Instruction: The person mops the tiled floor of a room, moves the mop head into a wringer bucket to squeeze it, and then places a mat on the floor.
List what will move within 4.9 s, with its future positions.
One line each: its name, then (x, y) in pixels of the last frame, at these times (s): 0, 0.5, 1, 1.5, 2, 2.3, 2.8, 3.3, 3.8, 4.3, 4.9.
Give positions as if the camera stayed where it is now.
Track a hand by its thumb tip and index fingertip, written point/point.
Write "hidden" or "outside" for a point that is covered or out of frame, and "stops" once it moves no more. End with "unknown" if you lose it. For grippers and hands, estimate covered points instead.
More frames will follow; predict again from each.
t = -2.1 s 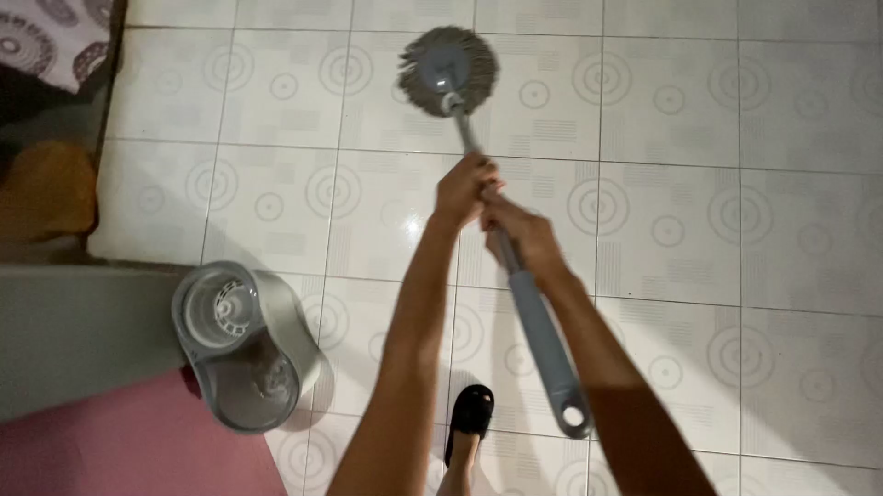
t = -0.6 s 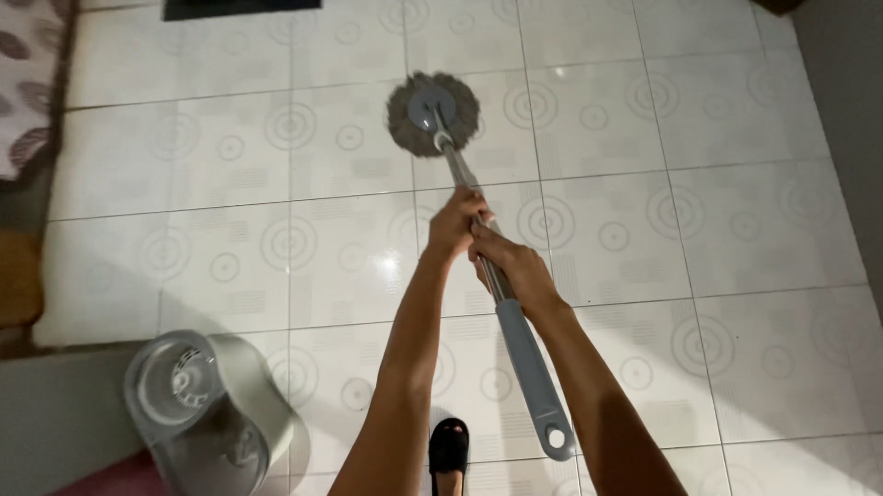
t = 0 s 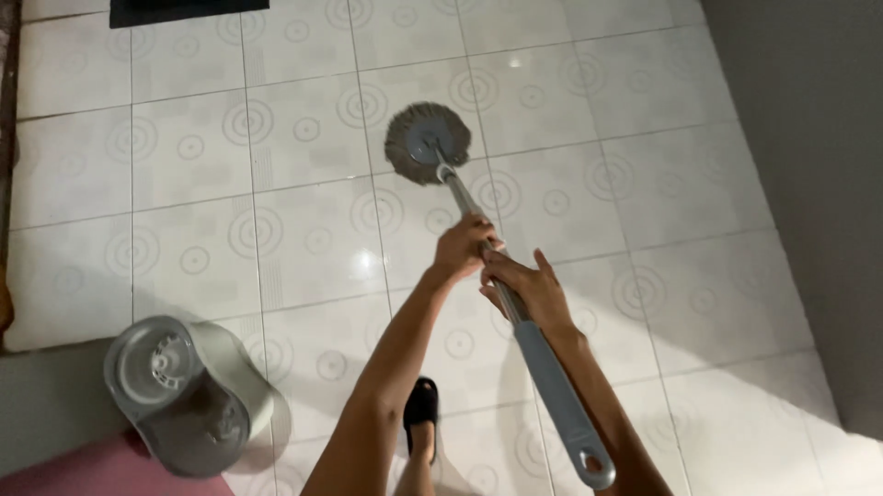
gray spin mop with round string head: (464, 201) (524, 294) (499, 114) (498, 63) (564, 8) outside (529, 44) (466, 38) outside outside outside
left hand: (494, 246)/(491, 242) (550, 328)/(553, 322) (520, 166)/(514, 161) (533, 127)/(523, 123) (577, 68)/(570, 66) (613, 24)/(608, 20) (554, 94)/(548, 92) (477, 66)/(475, 33) outside (494, 12)/(491, 9) outside
right hand: (486, 290)/(487, 280) (553, 393)/(546, 377) (506, 163)/(496, 175) (504, 128)/(502, 119) (567, 55)/(563, 47) (617, 15)/(617, 3) (560, 85)/(552, 92) (471, 42)/(479, 17) outside (455, 1)/(461, 3) outside

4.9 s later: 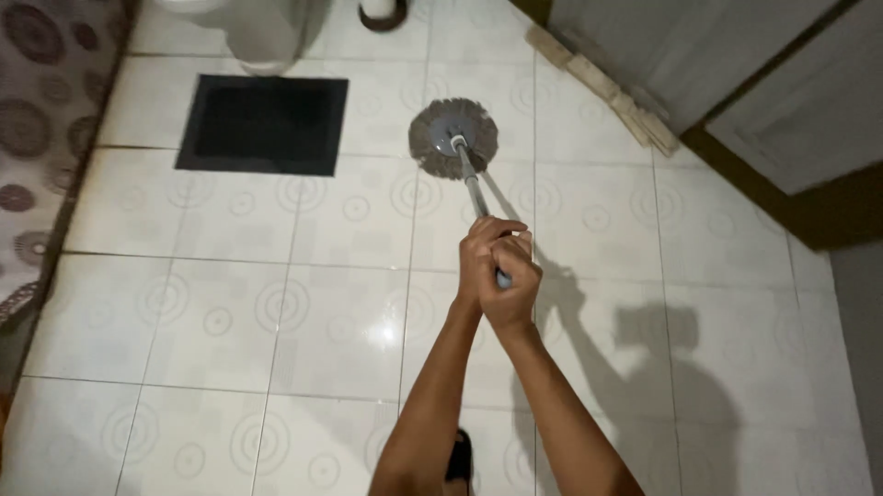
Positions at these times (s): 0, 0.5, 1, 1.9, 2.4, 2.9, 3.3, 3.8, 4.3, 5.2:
gray spin mop with round string head: (475, 192) (498, 193) (490, 233) (586, 345) (746, 372) (769, 465) (809, 416) outside outside outside
left hand: (519, 240)/(522, 226) (513, 243)/(506, 246) (521, 302)/(517, 298) (608, 399)/(599, 399) (739, 444)/(718, 447) outside (808, 494)/(781, 493) outside outside outside
right hand: (486, 252)/(491, 268) (490, 238)/(495, 253) (487, 272)/(496, 289) (536, 394)/(552, 417) (665, 429)/(674, 453) outside (745, 488)/outside outside outside outside

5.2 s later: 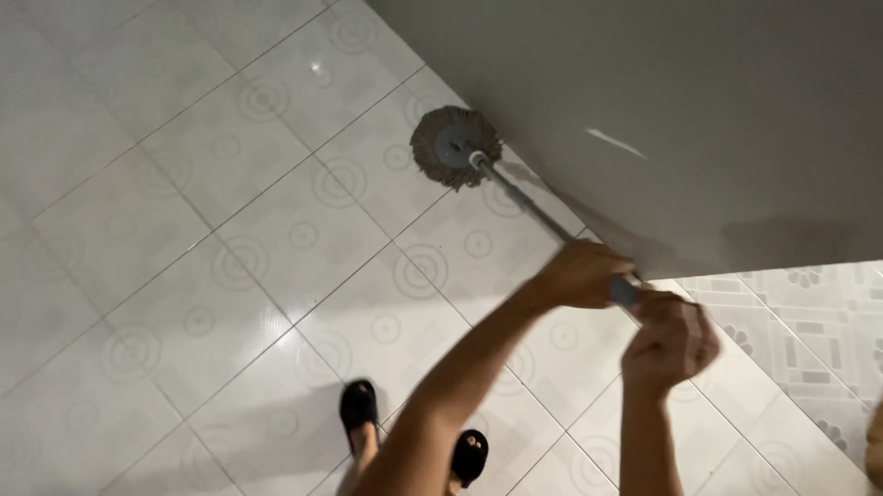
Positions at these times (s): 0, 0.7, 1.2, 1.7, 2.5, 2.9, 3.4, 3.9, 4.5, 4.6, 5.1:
gray spin mop with round string head: (528, 205) (385, 224) (377, 165) (442, 222) (317, 226) (298, 313) (267, 286) (184, 405) outside outside (502, 393)
left hand: (632, 297)/(624, 285) (458, 315)/(443, 314) (459, 252)/(448, 247) (528, 298)/(519, 291) (396, 270)/(385, 263) (416, 358)/(390, 372) (372, 297)/(356, 296) (312, 414)/(280, 403) outside outside (593, 414)/(569, 403)
right hand: (683, 308)/(662, 335) (420, 351)/(417, 365) (416, 263)/(419, 277) (526, 309)/(532, 310) (374, 302)/(381, 290) (385, 444)/(390, 434) (349, 340)/(362, 343) (281, 457)/(288, 455) outside outside outside

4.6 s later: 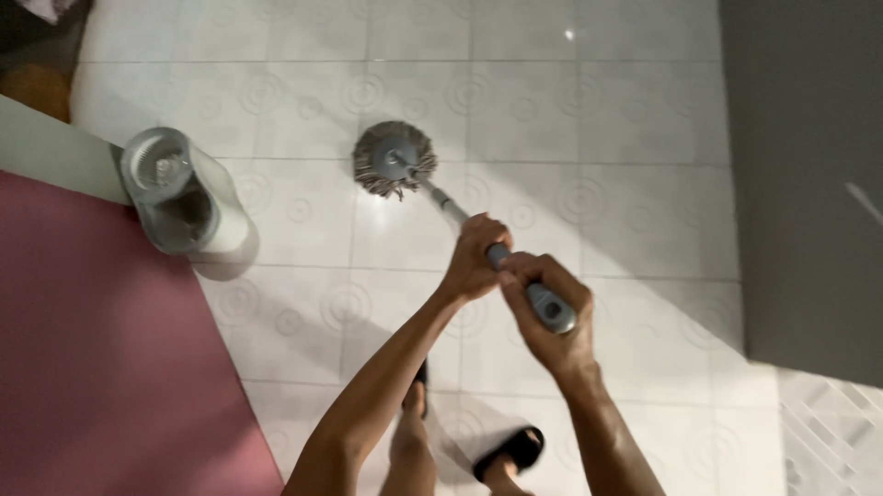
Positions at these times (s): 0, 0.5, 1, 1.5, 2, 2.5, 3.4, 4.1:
gray spin mop with round string head: (448, 207) (679, 200) (609, 212) (551, 221) (552, 230) (609, 209) (714, 256) (786, 379)
left hand: (526, 263)/(499, 256) (721, 282)/(705, 264) (626, 275)/(616, 270) (558, 275)/(542, 271) (542, 288)/(528, 287) (606, 264)/(590, 264) (721, 315)/(703, 318) (773, 431)/(761, 408)
right hand: (508, 280)/(511, 275) (730, 286)/(744, 293) (614, 278)/(619, 274) (516, 279)/(524, 284) (482, 309)/(489, 312) (563, 282)/(565, 279) (688, 352)/(700, 355) outside

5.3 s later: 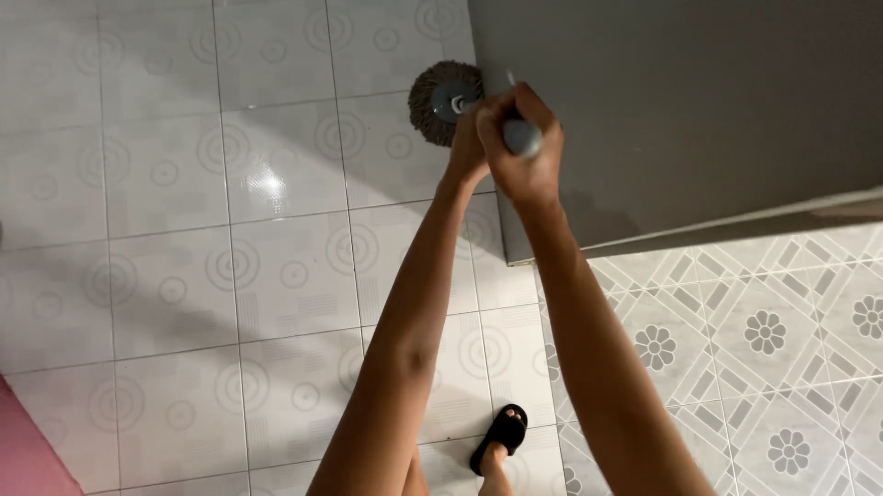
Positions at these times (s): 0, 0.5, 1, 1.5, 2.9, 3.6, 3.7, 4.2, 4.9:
gray spin mop with round string head: (469, 110) (501, 145) (517, 129) (522, 123) (493, 286) (392, 255) (396, 246) (410, 171) (471, 125)
left hand: (521, 128)/(519, 119) (533, 143)/(532, 106) (555, 114)/(548, 79) (534, 164)/(533, 153) (542, 326)/(541, 322) (463, 298)/(449, 304) (475, 286)/(459, 299) (473, 222)/(464, 223) (505, 225)/(491, 216)
right hand: (490, 115)/(499, 116) (516, 126)/(554, 90) (530, 113)/(568, 74) (521, 133)/(530, 140) (543, 385)/(545, 378) (447, 348)/(441, 319) (447, 333)/(440, 309) (453, 263)/(453, 243) (478, 241)/(478, 228)

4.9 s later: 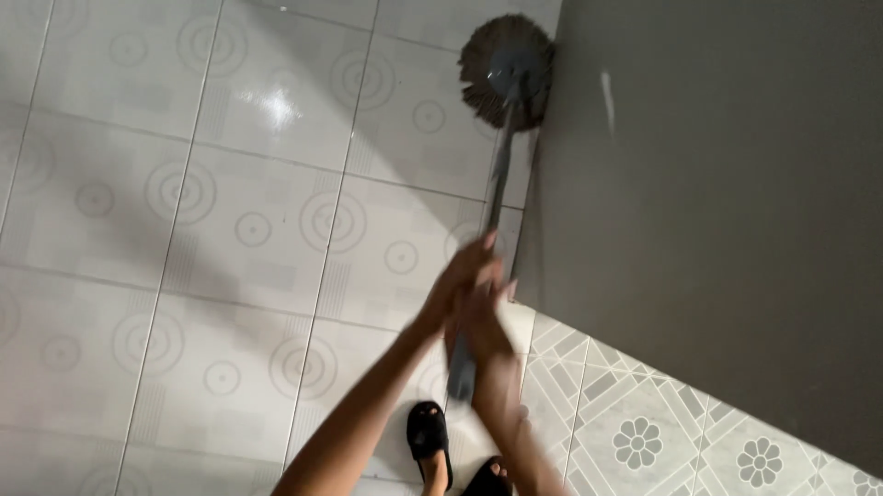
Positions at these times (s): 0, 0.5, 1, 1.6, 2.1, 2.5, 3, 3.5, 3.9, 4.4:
gray spin mop with round string head: (501, 168) (492, 119) (519, 103) (369, 266) (216, 393) (188, 424) (258, 442) outside outside outside
left hand: (507, 287)/(495, 273) (515, 216)/(511, 210) (539, 182)/(547, 170) (424, 317)/(427, 312) (324, 403)/(313, 417) (318, 390)/(310, 398) (372, 397)/(372, 407) outside outside outside
right hand: (472, 305)/(476, 291) (474, 244)/(484, 238) (519, 201)/(540, 169) (391, 379)/(401, 370) (298, 486)/(300, 474) (327, 463)/(320, 454) (408, 415)/(392, 417) outside outside outside

